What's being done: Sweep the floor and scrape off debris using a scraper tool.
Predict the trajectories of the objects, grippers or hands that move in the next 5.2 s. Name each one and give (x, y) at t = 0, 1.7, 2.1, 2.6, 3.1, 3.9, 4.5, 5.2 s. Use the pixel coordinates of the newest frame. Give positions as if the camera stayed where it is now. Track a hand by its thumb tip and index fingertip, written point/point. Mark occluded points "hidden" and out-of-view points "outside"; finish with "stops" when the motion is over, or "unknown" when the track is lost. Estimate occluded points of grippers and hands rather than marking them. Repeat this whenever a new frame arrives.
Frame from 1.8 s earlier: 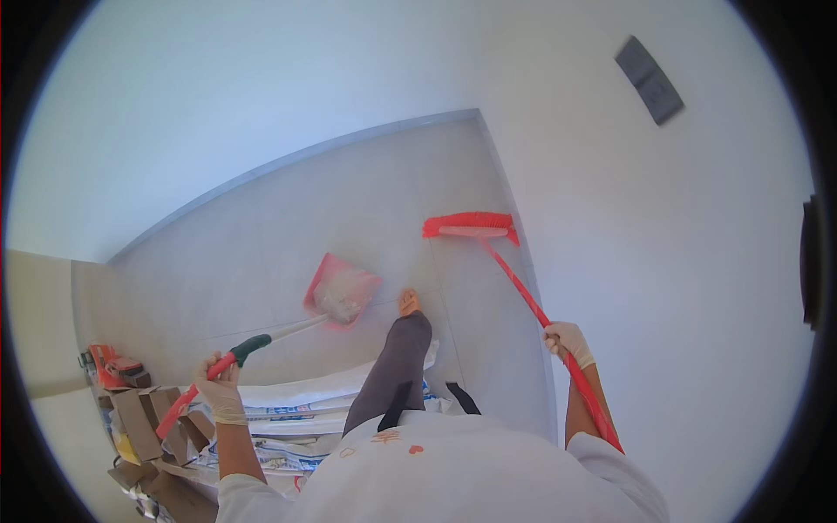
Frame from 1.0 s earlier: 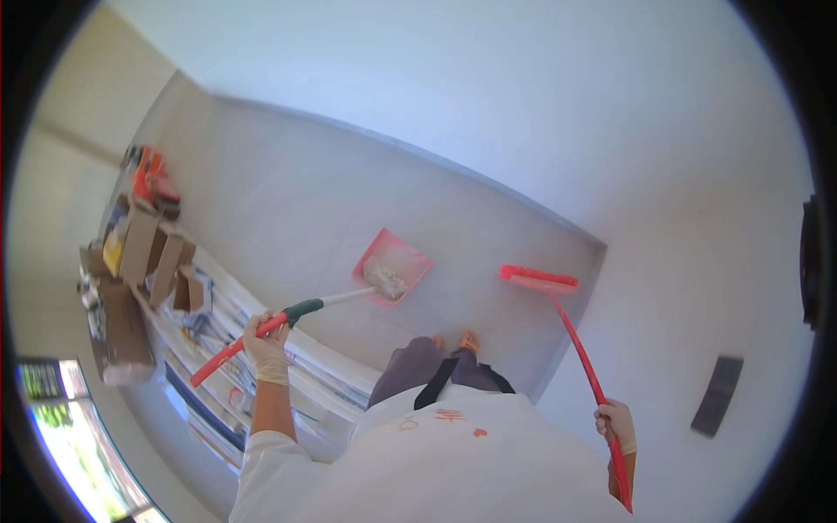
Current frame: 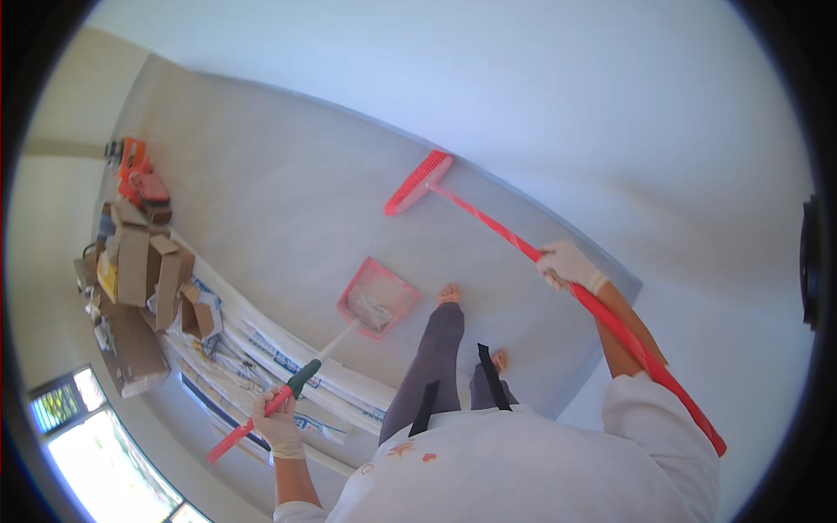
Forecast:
red long-handled broom: (504, 234) (609, 427) (590, 412) (589, 398) (587, 399) (564, 414) (581, 386) (580, 383)
pink long-handled dustpan: (375, 299) (606, 359) (596, 360) (591, 368) (580, 371) (565, 362) (562, 365) (527, 376)
left hand: (260, 397)/(267, 397) (584, 336)/(580, 334) (599, 328)/(592, 327) (595, 322)/(589, 322) (589, 323)/(581, 325) (580, 322)/(573, 324) (583, 319)/(573, 330) (536, 284)/(530, 303)
right hand: (542, 267)/(535, 265) (588, 487)/(585, 479) (573, 492)/(568, 482) (569, 490)/(562, 479) (569, 490)/(562, 478) (556, 498)/(551, 489) (574, 490)/(568, 479) (622, 396)/(623, 392)

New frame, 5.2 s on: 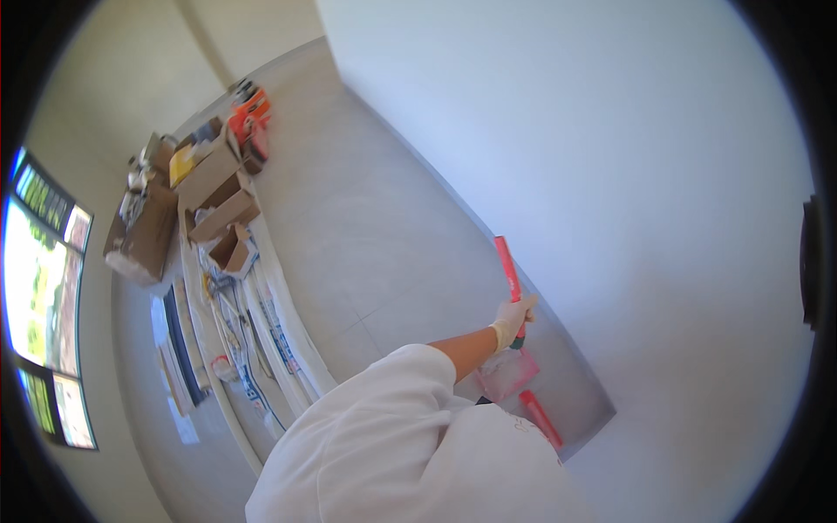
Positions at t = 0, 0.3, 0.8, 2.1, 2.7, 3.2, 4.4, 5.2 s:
red long-handled broom: (543, 422) (509, 380) (480, 303) (370, 102) (331, 76) (313, 82) (310, 47) (278, 52)
pink long-handled dustpan: (507, 371) (461, 327) (347, 253) (272, 123) (275, 104) (268, 99) (265, 67) (267, 71)
left hand: (535, 293)/(527, 307) (404, 250)/(402, 268) (265, 261)/(271, 275) (207, 151)/(217, 152) (230, 128)/(238, 124) (234, 117)/(241, 113) (224, 80)/(230, 77) (232, 65)/(236, 62)
right hand: (579, 440)/(580, 442) (586, 387)/(587, 392) (537, 287)/(539, 295) (400, 93)/(403, 97) (351, 65)/(352, 68) (327, 67)/(328, 72) (322, 37)/(322, 39) (285, 46)/(284, 50)

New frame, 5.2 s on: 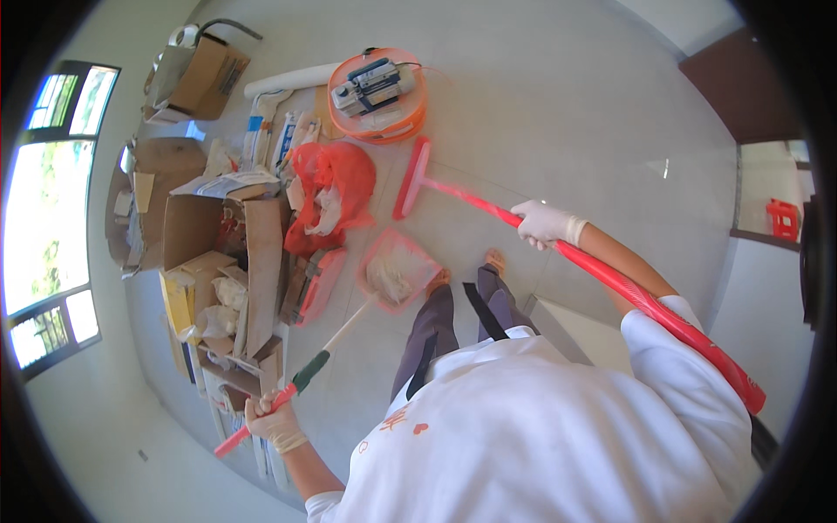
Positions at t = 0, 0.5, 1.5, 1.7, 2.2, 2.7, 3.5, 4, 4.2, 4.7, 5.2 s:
red long-handled broom: (494, 211) (606, 202) (584, 136) (625, 156) (655, 124) (683, 141) (625, 15) (684, 39) (690, 52) (748, 131) (770, 189)
pink long-handled dustpan: (396, 272) (436, 242) (506, 17) (542, 7) (604, 27) outside outside outside outside outside outside
left hand: (247, 397)/(259, 414) (259, 392)/(271, 407) (287, 190)/(294, 212) (312, 140)/(317, 164) (385, 33)/(392, 49) outside outside outside outside outside unknown
right hand: (526, 236)/(514, 228) (648, 232)/(634, 225) (615, 170)/(616, 171) (661, 193)/(653, 192) (666, 147)/(668, 154) (711, 185)/(705, 189) (649, 34)/(651, 37) (703, 66)/(701, 68) (703, 73)/(703, 76) (764, 164)/(758, 163) (780, 230)/(771, 226)

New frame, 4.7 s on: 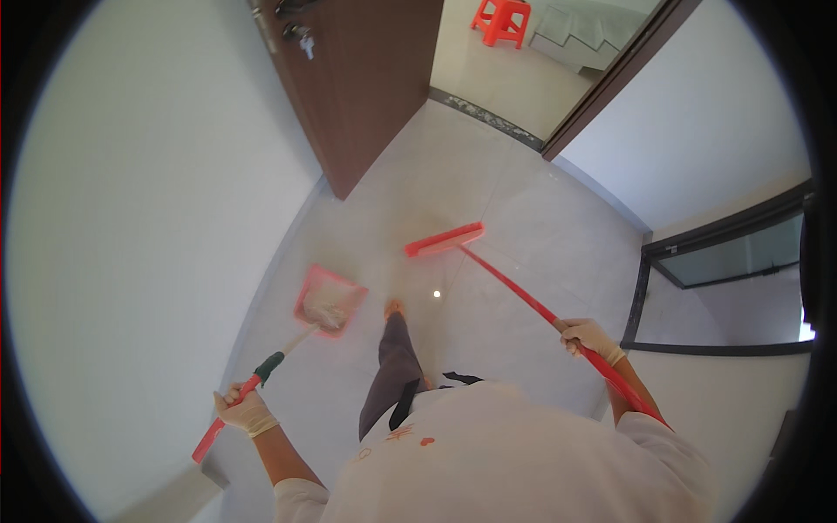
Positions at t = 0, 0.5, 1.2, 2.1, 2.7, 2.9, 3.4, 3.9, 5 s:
red long-handled broom: (526, 297) (581, 295) (617, 245) (655, 257) (682, 225) (695, 228) hidden hidden (646, 220)
pink long-handled dustpan: (328, 303) (348, 311) (347, 307) hidden hidden hidden hidden (378, 157) (378, 157)
left hand: (215, 391)/(229, 407) (210, 386)/(226, 400) (214, 370)/(225, 368) (467, 65)/(461, 74) (535, 52)/(525, 59) (536, 46)/(525, 53) (532, 0)/(525, 5) (482, 9)/(478, 17) (520, 19)/(523, 27)
right hand: (566, 336)/(560, 337) (616, 341)/(606, 338) (649, 279)/(641, 282) (674, 257)/(671, 258) (679, 224)/(676, 222) (685, 214)/(686, 222) (631, 135)/(630, 140) (557, 28)/(558, 31) outside

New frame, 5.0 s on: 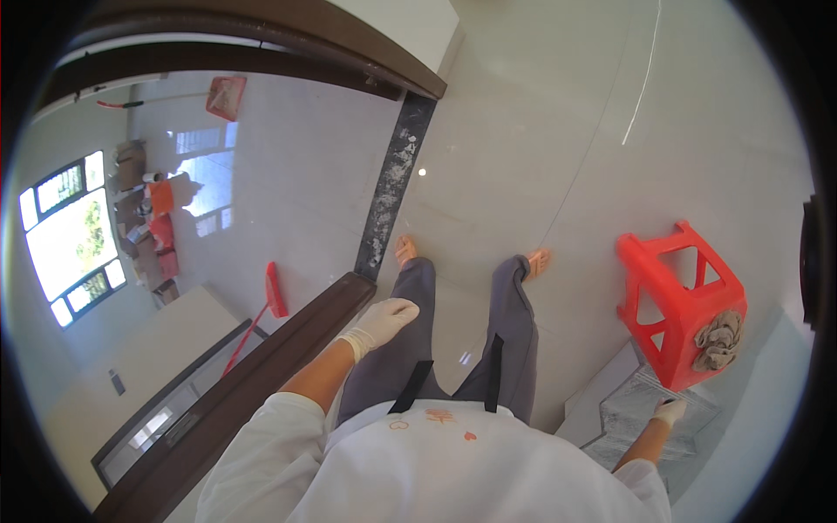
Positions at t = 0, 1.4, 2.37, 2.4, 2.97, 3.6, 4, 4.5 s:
metal scraper with black handle: hidden (459, 213) (453, 227) (455, 229) (445, 218) (446, 218) (444, 219) (439, 220)
left hand: (415, 310)/(413, 309) (485, 306)/(479, 304) (488, 322)/(483, 319) (488, 321)/(483, 318) (489, 323)/(486, 319) stops
right hand: (681, 388)/(677, 389) (492, 231)/(491, 218) (483, 239)/(477, 230) (485, 241)/(479, 232) (480, 234)/(475, 224) (483, 236)/(478, 227) (481, 236)/(477, 227) (473, 236)/(469, 227)

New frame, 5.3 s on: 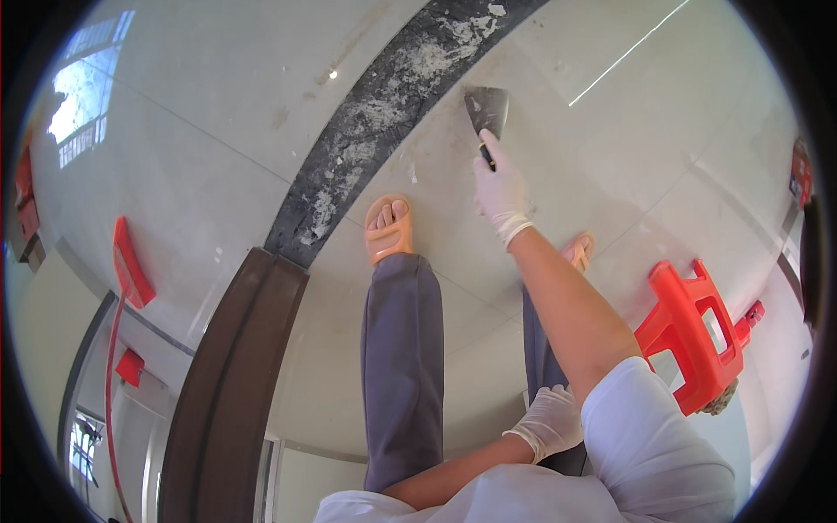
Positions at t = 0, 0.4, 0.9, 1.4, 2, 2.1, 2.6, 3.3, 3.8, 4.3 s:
metal scraper with black handle: (488, 128) (487, 139) (481, 125) (515, 140) (521, 118) (516, 97) (524, 105) (520, 87) (520, 93) (525, 107)
left hand: (572, 420)/(573, 411) (580, 416)/(581, 412) (589, 413)/(595, 404) (596, 429)/(585, 402) (602, 426)/(589, 399) (602, 425)/(588, 399) (601, 426)/(589, 398) (600, 426)/(585, 400) (601, 429)/(590, 404) (599, 435)/(588, 408)
right hand: (473, 179)/(477, 152) (471, 162)/(475, 141) (468, 162)/(470, 145) (513, 156)/(508, 133) (524, 137)/(516, 117) (523, 135)/(516, 118) (528, 129)/(521, 110) (525, 127)/(519, 109) (531, 129)/(525, 111) (528, 131)/(522, 117)

